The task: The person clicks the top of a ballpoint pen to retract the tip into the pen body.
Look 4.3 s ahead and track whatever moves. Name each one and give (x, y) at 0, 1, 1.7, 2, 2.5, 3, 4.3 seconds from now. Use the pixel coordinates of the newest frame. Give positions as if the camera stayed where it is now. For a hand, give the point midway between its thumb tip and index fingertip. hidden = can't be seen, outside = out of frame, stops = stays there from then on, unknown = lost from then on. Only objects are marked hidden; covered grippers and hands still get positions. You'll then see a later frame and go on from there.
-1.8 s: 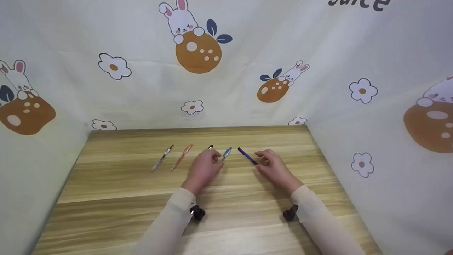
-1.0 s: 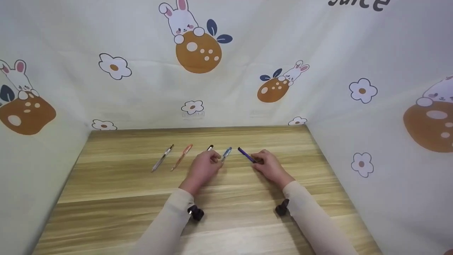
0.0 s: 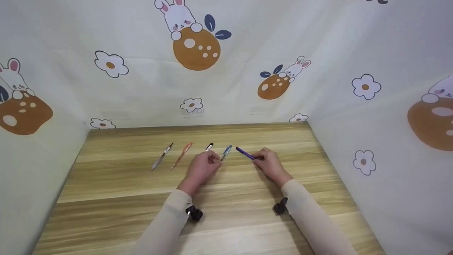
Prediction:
dark blue ballpoint pen: (249, 157) (250, 154) (238, 156) (235, 157) (233, 158) (232, 157) (230, 161)
left hand: (217, 164) (217, 163) (220, 156) (222, 153) (227, 153) (227, 151) (229, 149)
right hand: (250, 161) (249, 159) (238, 162) (235, 163) (235, 165) (234, 166) (229, 169)

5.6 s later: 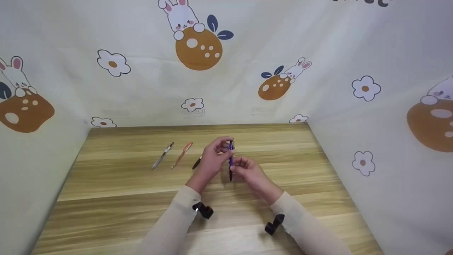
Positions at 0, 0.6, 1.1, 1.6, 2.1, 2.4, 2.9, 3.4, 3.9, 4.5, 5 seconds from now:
dark blue ballpoint pen: (231, 161) (231, 161) (231, 159) (232, 159) (233, 158) (238, 158) (246, 153) (251, 151) (252, 151) (250, 154) (250, 155)
left hand: (231, 147) (231, 148) (231, 147) (230, 147) (227, 145) (223, 147) (214, 149) (211, 149) (210, 150) stops
right hand: (227, 169) (227, 169) (229, 168) (229, 168) (230, 167) (236, 164) (243, 159) (250, 156) stops

